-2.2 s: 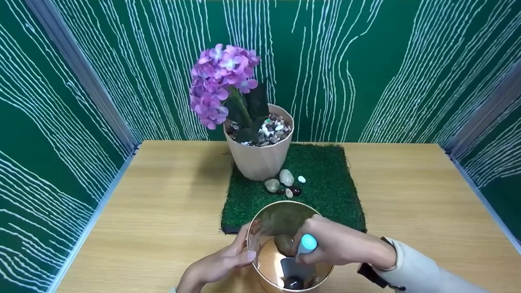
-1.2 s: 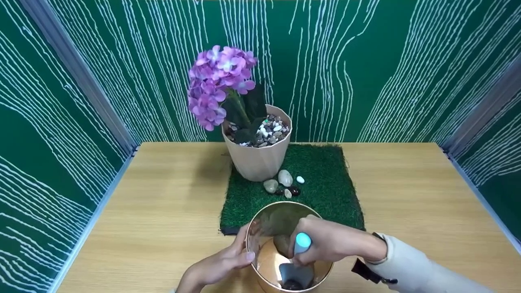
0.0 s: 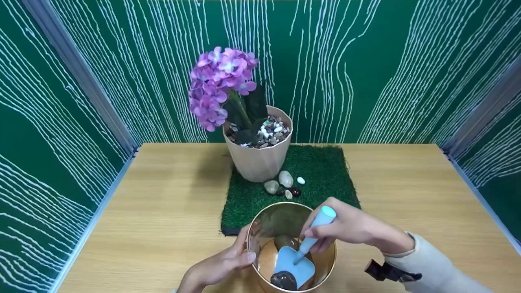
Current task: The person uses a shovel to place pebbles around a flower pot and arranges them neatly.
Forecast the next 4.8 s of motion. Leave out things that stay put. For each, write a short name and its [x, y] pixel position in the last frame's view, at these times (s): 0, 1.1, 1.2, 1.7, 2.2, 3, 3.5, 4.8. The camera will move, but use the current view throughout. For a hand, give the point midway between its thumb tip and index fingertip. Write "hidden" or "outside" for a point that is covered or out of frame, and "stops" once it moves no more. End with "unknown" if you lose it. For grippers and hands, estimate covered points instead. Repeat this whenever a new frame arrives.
light blue shovel: [305, 248] [315, 244] [316, 240] [323, 226] [333, 202] [343, 177] [337, 175] [329, 169]
dark brown veined pebble: [283, 281] [288, 273] [290, 268] [293, 248] [300, 216] [309, 178] [306, 172] [296, 172]
right hand: [313, 234] [335, 221] [337, 217] [346, 204] [360, 183] [369, 163] [359, 165] [347, 163]

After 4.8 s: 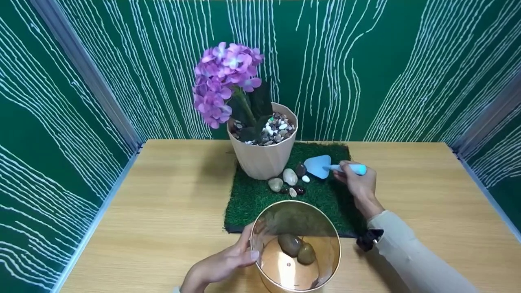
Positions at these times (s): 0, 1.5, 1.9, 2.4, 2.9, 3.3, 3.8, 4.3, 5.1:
light blue shovel: [334, 168] [346, 191] [341, 203] [330, 217] [319, 230] [315, 238] [312, 245] [313, 247] [309, 263]
tan round pebble: [306, 254] [306, 254] [306, 254] [306, 254] [306, 254] [306, 254] [306, 254] [306, 258] [303, 283]
right hand: [353, 161] [376, 179] [367, 190] [352, 205] [331, 227] [318, 245] [315, 253] [317, 258] [315, 267]

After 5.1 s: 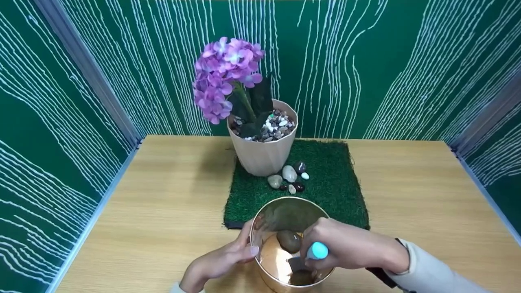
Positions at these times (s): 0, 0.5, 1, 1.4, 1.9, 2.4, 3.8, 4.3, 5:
light blue shovel: [308, 259] [303, 260] [299, 258] [298, 256] [304, 249] [312, 244] [327, 229] [341, 208] [354, 185]
tan round pebble: [302, 278] [299, 281] [296, 282] [287, 282] [282, 278] [285, 274] [295, 253] [307, 222] [320, 190]
right hand: [314, 263] [308, 264] [303, 259] [303, 254] [315, 235] [327, 225] [350, 209] [369, 189] [381, 170]

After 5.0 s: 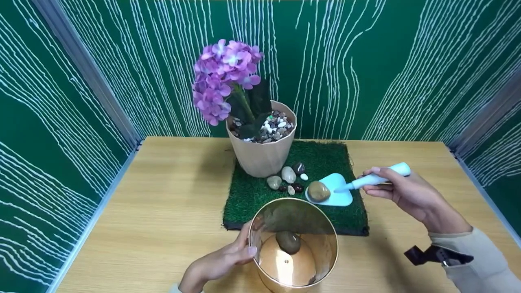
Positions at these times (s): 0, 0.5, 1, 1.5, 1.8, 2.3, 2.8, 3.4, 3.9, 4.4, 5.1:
light blue shovel: [353, 186] [355, 172] [347, 166] [335, 162] [334, 161] [330, 160] [325, 159] [328, 154] [333, 158] [342, 163] [351, 176]
tan round pebble: [318, 191] [323, 172] [317, 162] [307, 157] [306, 154] [304, 153] [298, 156] stops
right hand: [379, 171] [382, 160] [372, 156] [358, 155] [354, 155] [348, 154] [341, 153] [346, 150] [356, 152] [368, 156] [381, 167]

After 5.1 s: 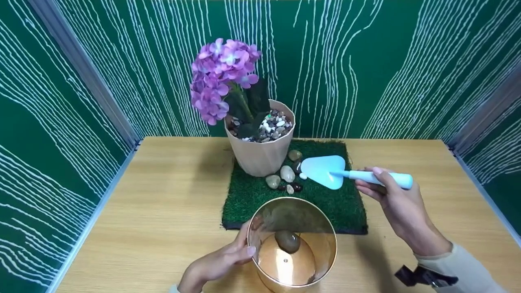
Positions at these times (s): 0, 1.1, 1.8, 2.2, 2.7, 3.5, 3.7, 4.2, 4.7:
light blue shovel: [350, 174] [326, 213] [307, 234] [302, 236] [299, 233] [292, 246] [294, 252] [294, 252] [293, 257]
large olive-brown pebble: [287, 241] [287, 241] [287, 241] [287, 241] [287, 241] [284, 266] [284, 278] [282, 280] [280, 283]
right hand: [379, 166] [343, 214] [314, 241] [305, 245] [303, 240] [298, 249] [298, 253] [299, 253] [299, 258]

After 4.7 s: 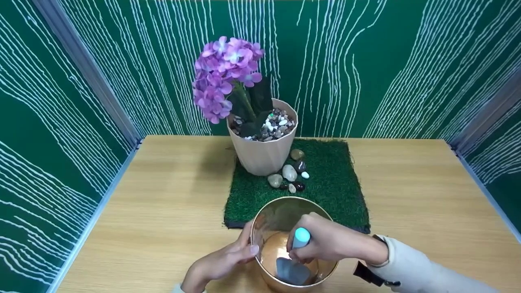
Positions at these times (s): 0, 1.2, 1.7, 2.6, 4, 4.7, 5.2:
light blue shovel: [296, 256] [304, 244] [305, 240] [310, 236] [348, 183] [354, 173] [351, 175]
large olive-brown pebble: [283, 282] [280, 273] [278, 267] [280, 262] [310, 192] [318, 178] [317, 178]
right hand: [302, 257] [315, 227] [320, 220] [329, 214] [371, 166] [379, 158] [376, 160]

